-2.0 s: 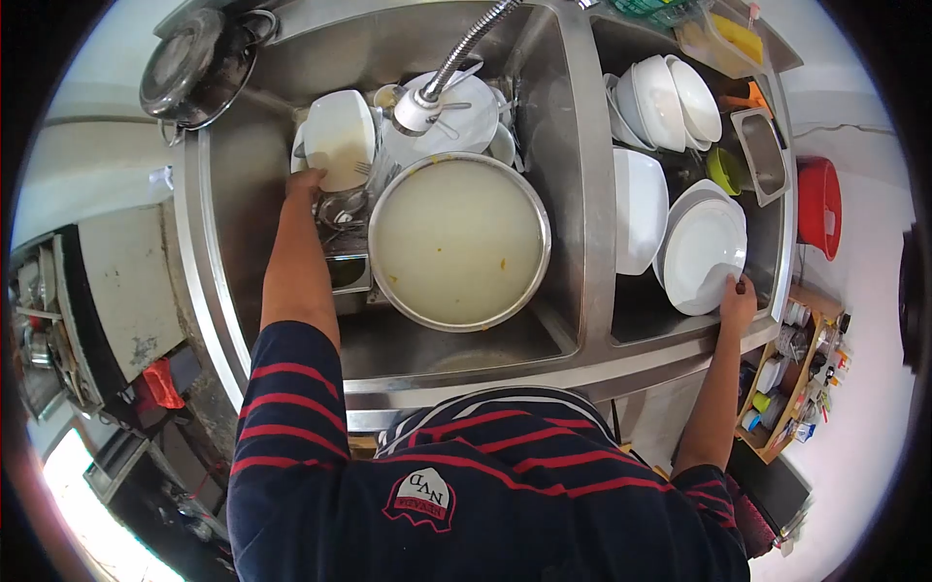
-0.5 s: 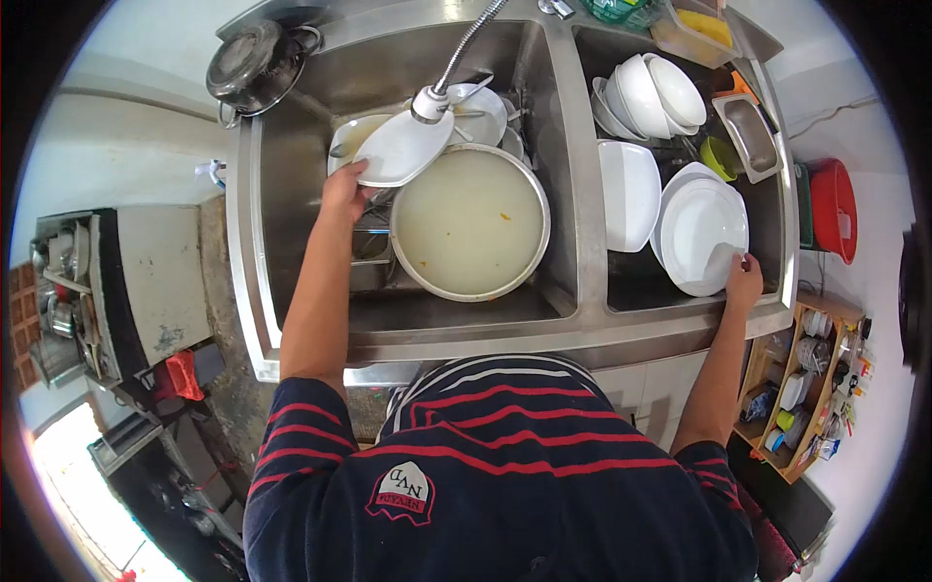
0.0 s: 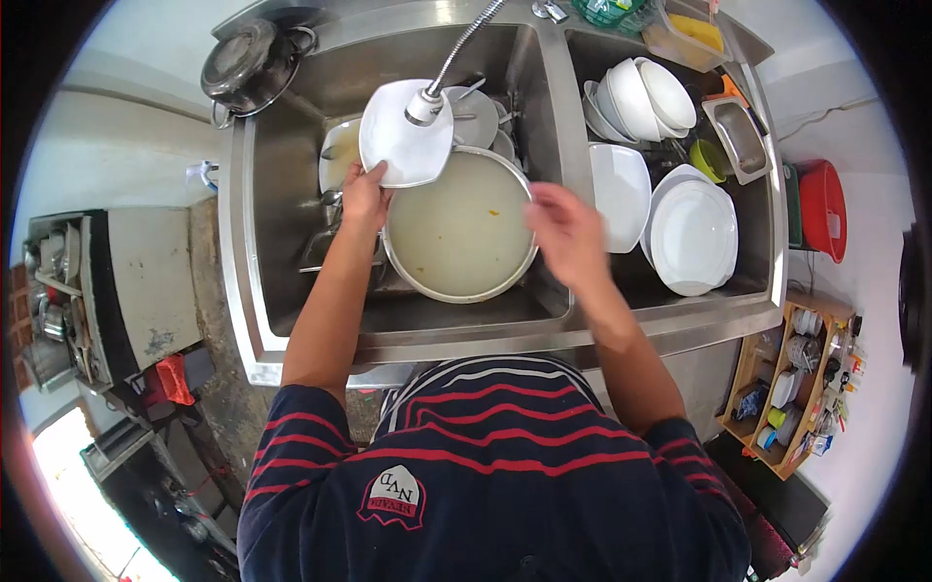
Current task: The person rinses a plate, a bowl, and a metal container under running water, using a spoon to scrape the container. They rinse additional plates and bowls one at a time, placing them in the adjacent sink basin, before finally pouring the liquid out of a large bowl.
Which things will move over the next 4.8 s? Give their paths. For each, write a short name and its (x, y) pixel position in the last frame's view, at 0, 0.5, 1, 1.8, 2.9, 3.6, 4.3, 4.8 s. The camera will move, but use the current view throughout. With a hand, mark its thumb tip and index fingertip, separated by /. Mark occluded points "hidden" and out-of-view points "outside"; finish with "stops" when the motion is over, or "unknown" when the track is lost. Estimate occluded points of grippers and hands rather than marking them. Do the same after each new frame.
small white square plate: (405, 134) (422, 133) (482, 118) (404, 142) (490, 180) (638, 210) (622, 204) (622, 204)
small white square plate: (414, 183) (422, 188) (400, 155) hidden hidden hidden hidden hidden
left hand: (384, 158)/(375, 150) (395, 161)/(389, 145) (373, 155)/(375, 155) (380, 151)/(370, 136) (384, 149)/(394, 145) (332, 179)/(326, 177) (391, 159)/(386, 155) (403, 130)/(411, 137)
right hand: (532, 205)/(532, 188) (454, 145)/(455, 142) (517, 124)/(521, 122) (438, 155)/(440, 147) (531, 189)/(534, 175) (656, 230)/(662, 222) (647, 247)/(664, 235) (652, 261)/(660, 256)

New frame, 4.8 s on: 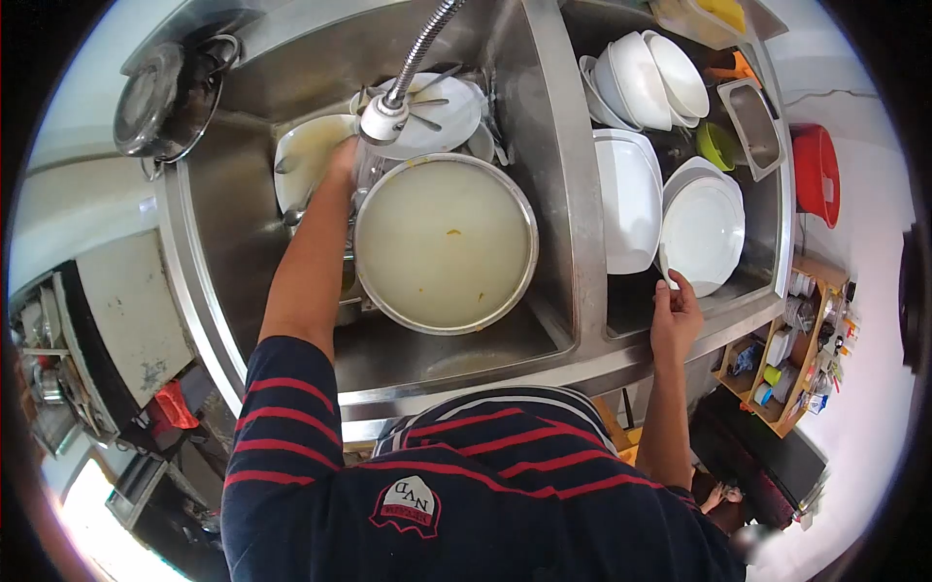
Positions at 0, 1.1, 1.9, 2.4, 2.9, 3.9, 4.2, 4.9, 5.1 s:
round white deep plate: (430, 116) (317, 300) (413, 264) (360, 244) (365, 296) (369, 259) (389, 232) (365, 176) (385, 159)
left hand: (363, 129)/(373, 134) (283, 205)/(285, 192) (340, 166)/(367, 159) (314, 181)/(324, 165) (317, 218)/(334, 207) (321, 211)/(341, 196) (333, 206)/(350, 196) (337, 191)/(337, 177) (345, 171)/(347, 159)
right hand: (663, 278)/(670, 269) (668, 283)/(668, 274) (667, 307)/(671, 294) (668, 309)/(672, 295) (667, 307)/(670, 294) stops

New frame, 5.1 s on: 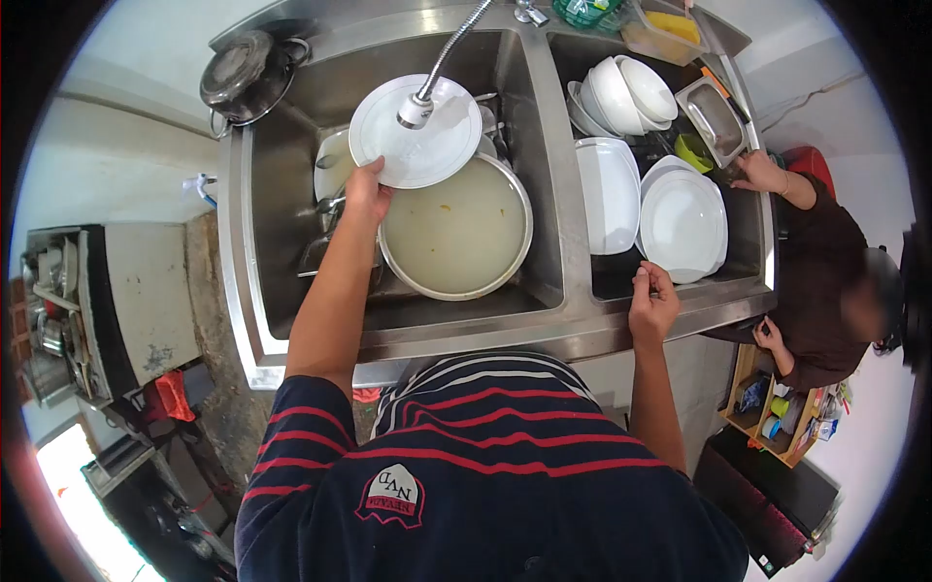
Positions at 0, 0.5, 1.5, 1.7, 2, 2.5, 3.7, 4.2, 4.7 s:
round white deep plate: (415, 132) (365, 175) (556, 201) (692, 214) (700, 227) (685, 227) stops
large white square plate: (332, 162) (332, 162) (332, 162) (332, 162) (332, 162) (332, 162) (355, 170) (340, 164) (304, 148)
left hand: (381, 152)/(383, 147) (323, 173)/(326, 160) (463, 248)/(455, 209) (413, 238)/(416, 215) (362, 218)/(368, 207) (323, 186)/(323, 184) (327, 151)/(326, 140) (305, 135)/(304, 127) (265, 148)/(259, 138)
right hand: (644, 267)/(644, 261) (644, 266)/(644, 260) (612, 225)/(608, 213) (721, 241)/(722, 234) (731, 246)/(731, 241) (710, 233)/(726, 240) (725, 258)/(736, 257) stops

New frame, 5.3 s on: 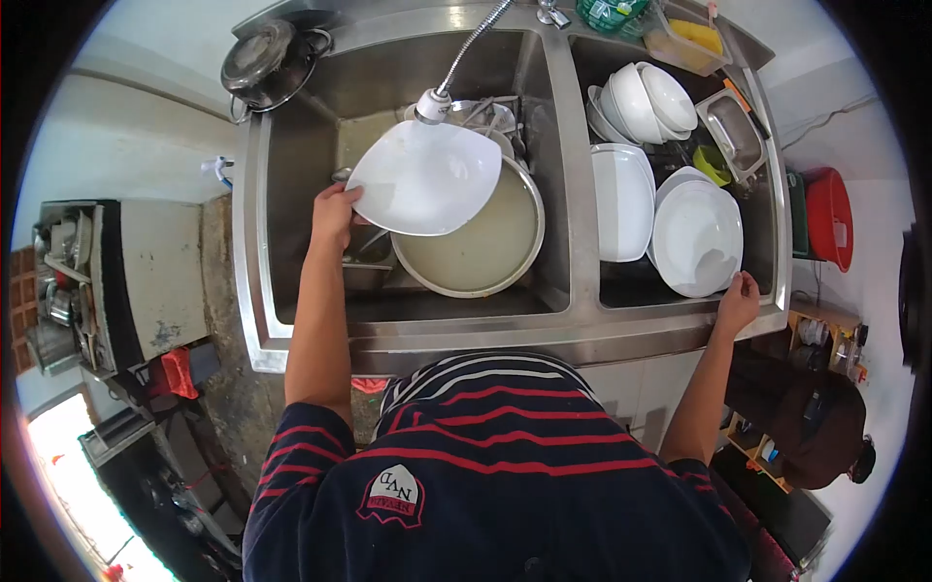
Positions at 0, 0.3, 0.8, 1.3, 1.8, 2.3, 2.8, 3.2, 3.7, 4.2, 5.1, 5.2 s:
large white square plate: (425, 178) (450, 163) (448, 127) (451, 164) (475, 132) (463, 113) (437, 129) (416, 165) (423, 225) (515, 222) (713, 230) (705, 231)
left hand: (361, 181)/(362, 180) (385, 162)/(388, 162) (390, 134)/(391, 133) (386, 162)/(388, 161) (414, 139)/(417, 136) (413, 137)/(412, 133) (387, 150)/(381, 147) (360, 188)/(358, 185) (357, 268)/(366, 261) (438, 270)/(441, 240) (349, 210)/(350, 203) (350, 200)/(349, 192)
right hand: (739, 271)/(743, 270) (738, 269)/(743, 270) (738, 270)/(742, 271) (739, 269)/(743, 270) (740, 271)/(745, 271) (740, 272)/(744, 272) (741, 271)/(745, 271) (741, 270)/(745, 271) (740, 272)/(745, 265) (587, 240)/(585, 228) (736, 249)/(746, 259) (734, 247)/(745, 255)

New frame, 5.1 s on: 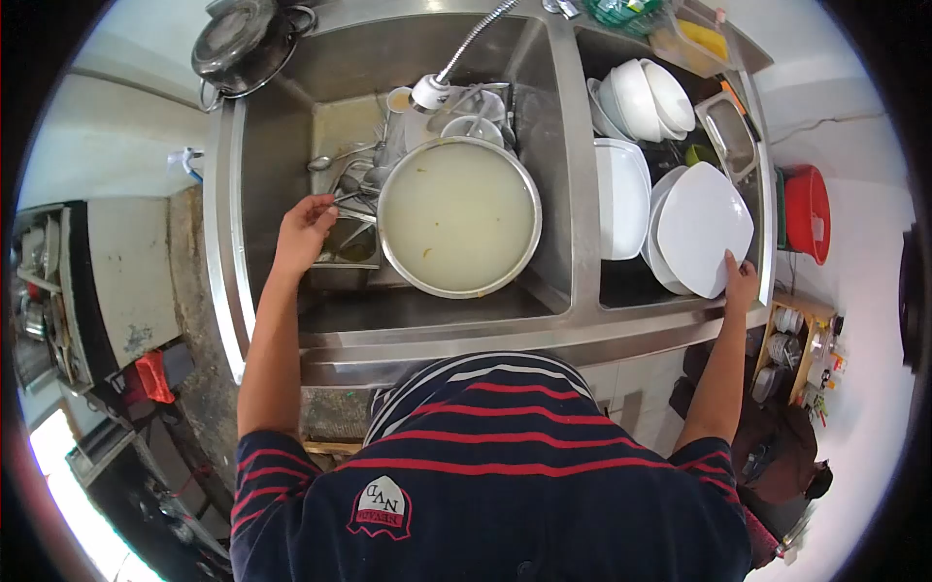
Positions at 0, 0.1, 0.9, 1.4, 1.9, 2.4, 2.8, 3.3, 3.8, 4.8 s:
large white square plate: (705, 230) (696, 229) (685, 232) stops
large white square plate: (415, 128) (415, 128) (415, 128) (423, 143) (400, 122) (354, 127) (358, 133) (405, 176) (429, 186) (534, 182)
large white square plate: hidden hidden hidden hidden hidden hidden (361, 186) (424, 239) (372, 258) (396, 115)
left hand: (334, 207)/(333, 198) (333, 196)/(331, 186) (414, 116)/(410, 115) (399, 137)/(393, 137) (380, 115)/(382, 116) (314, 130)/(313, 123) (301, 143)/(306, 140) (338, 186)/(352, 180) (353, 183)/(359, 180) (347, 123)/(354, 119)
right hand: (726, 249)/(734, 258) (724, 246)/(733, 254) (719, 286)/(731, 284) (718, 286)/(727, 284) (718, 285)/(727, 283) (719, 284)/(727, 283) (722, 285)/(731, 283) (696, 269)/(704, 255) (504, 165)/(513, 170) (615, 200)/(608, 211)

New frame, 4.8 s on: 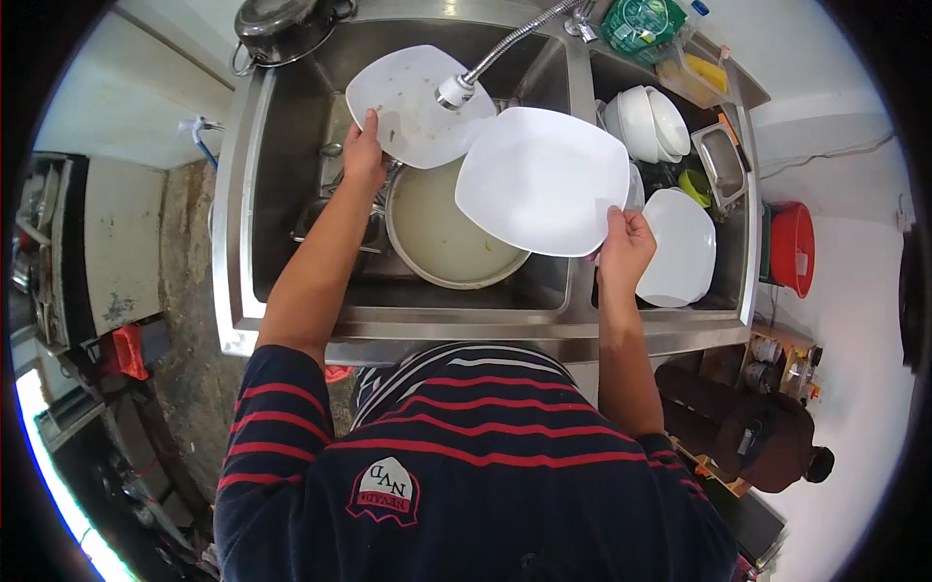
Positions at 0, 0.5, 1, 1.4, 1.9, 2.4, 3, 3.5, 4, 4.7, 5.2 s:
large white square plate: (543, 180) (537, 180) (540, 177) (509, 169) (456, 138) (490, 108) (503, 97) (480, 117) (438, 146) (373, 125) (397, 148)
large white square plate: (419, 108) (449, 114) (420, 117) (399, 104) (369, 104) (381, 128) (416, 145) (403, 151) (384, 192) (376, 195) (375, 202)
left hand: (373, 108)/(379, 106) (405, 100)/(420, 104) (368, 97)/(382, 104) (355, 98)/(365, 97) (340, 111)/(350, 109) (328, 116)/(337, 117) (349, 114)/(369, 122) (349, 116)/(371, 123) (358, 119)/(380, 129) (326, 136)/(328, 115) (331, 141)/(349, 139)
right hand: (615, 203)/(608, 213) (613, 201)/(604, 209) (615, 203)/(606, 209) (582, 185)/(573, 194) (520, 158)/(513, 165) (536, 131)/(533, 138) (550, 112)/(547, 120) (534, 131)/(532, 137) (506, 139)/(506, 145) (426, 117)/(436, 113) (453, 153)/(446, 138)

